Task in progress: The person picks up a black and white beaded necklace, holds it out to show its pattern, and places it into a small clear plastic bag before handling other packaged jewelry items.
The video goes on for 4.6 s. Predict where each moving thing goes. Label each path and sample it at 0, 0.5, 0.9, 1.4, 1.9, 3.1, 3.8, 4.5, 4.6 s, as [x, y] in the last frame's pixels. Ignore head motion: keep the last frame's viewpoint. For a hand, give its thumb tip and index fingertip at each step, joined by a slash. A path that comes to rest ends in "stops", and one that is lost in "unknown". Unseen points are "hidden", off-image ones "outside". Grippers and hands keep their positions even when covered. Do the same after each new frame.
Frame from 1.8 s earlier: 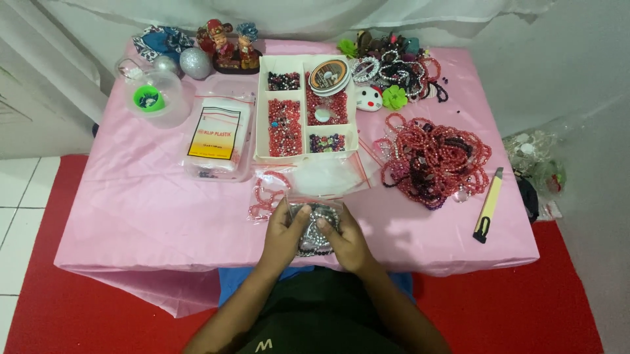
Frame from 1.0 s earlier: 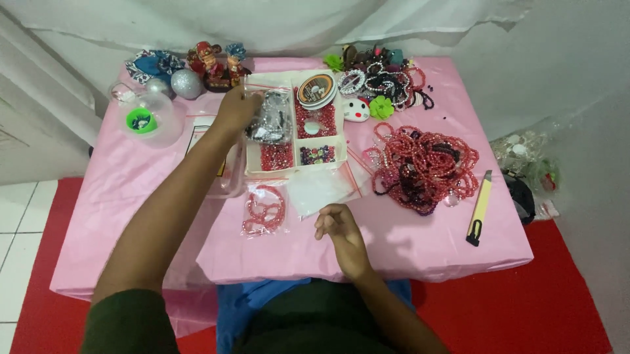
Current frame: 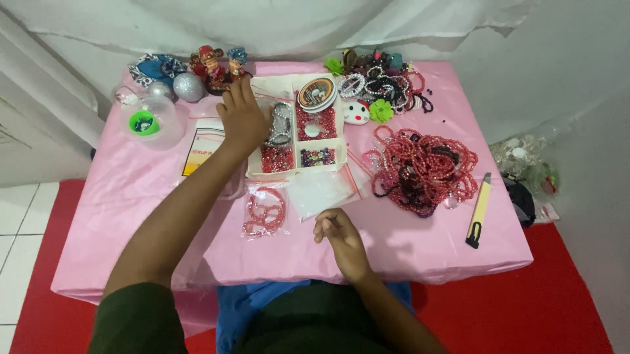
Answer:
empty clear zip bag: [324, 192] [324, 192] [325, 189] [310, 189] [316, 158] [323, 188] stops
left hand: [270, 105]/[246, 80] [289, 208]/[297, 197] [301, 215]/[303, 207] [299, 163]/[304, 173] [281, 146]/[287, 149] [322, 192]/[316, 197] [321, 194]/[310, 200] [324, 194]/[317, 195] [323, 195]/[315, 196]
right hand: [326, 220]/[318, 219] [329, 218]/[320, 220] [341, 216]/[329, 222] [343, 198]/[348, 188] [351, 159]/[345, 164] [323, 193]/[331, 204] [327, 191]/[331, 200] [321, 195]/[317, 197] [321, 194]/[316, 197]

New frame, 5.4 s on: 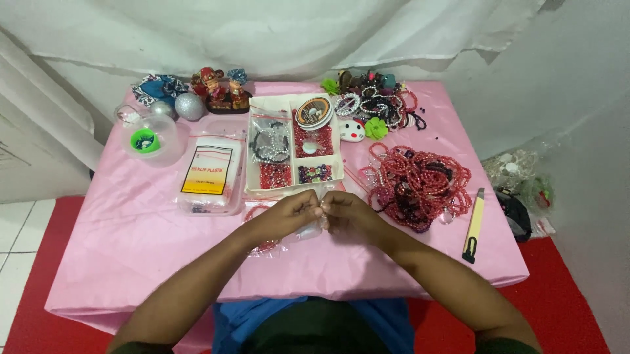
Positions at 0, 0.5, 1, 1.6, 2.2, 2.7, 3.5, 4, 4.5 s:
empty clear zip bag: [315, 214] [317, 217] [316, 209] [315, 211] [316, 204] [314, 200] stops
left hand: [321, 212]/[313, 215] [319, 224]/[317, 225] [316, 219]/[316, 218] [309, 205]/[301, 213] [310, 210]/[301, 215] [317, 223]/[305, 228] [295, 183]/[280, 167] [309, 192]/[307, 188] [292, 175]/[298, 174]
right hand: [323, 208]/[323, 210] [318, 213]/[317, 218] [320, 219]/[320, 222] [325, 218]/[332, 222] [322, 212]/[314, 207] [318, 214]/[320, 211] [319, 211]/[330, 189] [331, 196]/[320, 191] [318, 213]/[328, 182]

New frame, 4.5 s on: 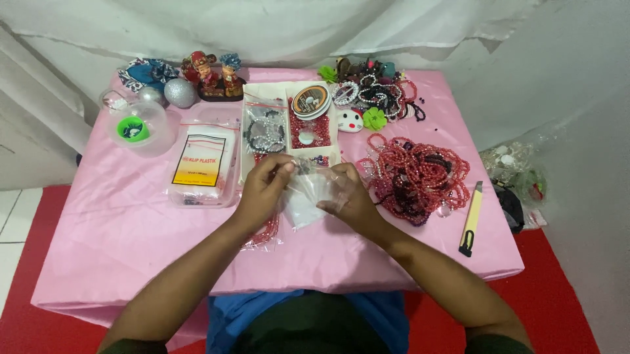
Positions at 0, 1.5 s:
empty clear zip bag: [314, 189] [312, 204]
left hand: [291, 166]/[296, 165] [305, 181]/[295, 161]
right hand: [316, 205]/[327, 173] [396, 175]/[392, 176]

